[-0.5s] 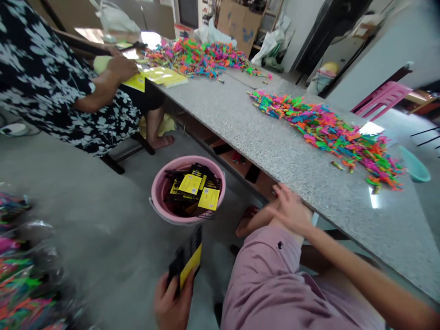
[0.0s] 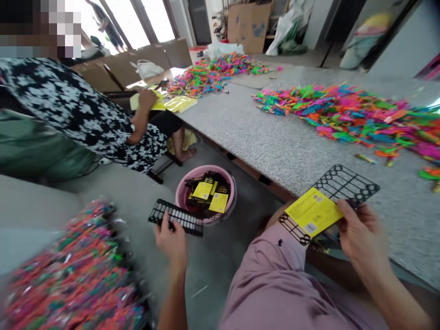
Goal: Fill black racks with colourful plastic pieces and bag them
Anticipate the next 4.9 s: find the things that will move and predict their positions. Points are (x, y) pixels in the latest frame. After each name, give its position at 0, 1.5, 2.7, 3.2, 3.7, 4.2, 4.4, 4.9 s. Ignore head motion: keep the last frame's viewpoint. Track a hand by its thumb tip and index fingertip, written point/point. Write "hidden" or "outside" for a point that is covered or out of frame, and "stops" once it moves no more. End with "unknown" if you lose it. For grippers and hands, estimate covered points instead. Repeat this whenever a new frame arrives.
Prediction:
black plastic rack with yellow label: (329, 204) (333, 226) (366, 192) (357, 189) (359, 190) (358, 196) (357, 197) (367, 184)
black plastic rack with yellow label: (177, 218) (213, 200) hidden hidden hidden hidden hidden hidden
left hand: (176, 219)/(169, 211) (209, 205)/(204, 200) (338, 188)/(341, 177) (338, 188)/(345, 174) (340, 194)/(345, 175) (342, 200)/(354, 174) (340, 200)/(352, 178) (361, 170)/(354, 166)
right hand: (334, 202)/(339, 204) (351, 221)/(349, 221) (347, 190)/(345, 173) (355, 197)/(359, 179) (338, 185)/(342, 170) (337, 186)/(339, 171) (345, 197)/(354, 175) (401, 185)/(401, 185)

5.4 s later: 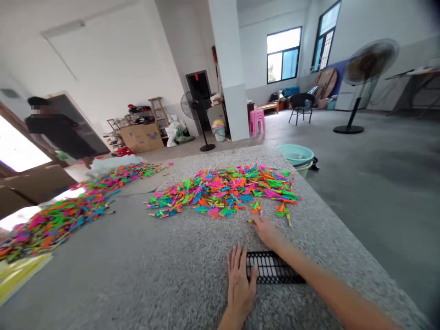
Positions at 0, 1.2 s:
small yellow-gold plastic piece: (252, 221) (306, 216)
left hand: (251, 268)/(246, 249) (258, 224)/(255, 211)
right hand: (259, 224)/(255, 222) (308, 219)/(305, 217)

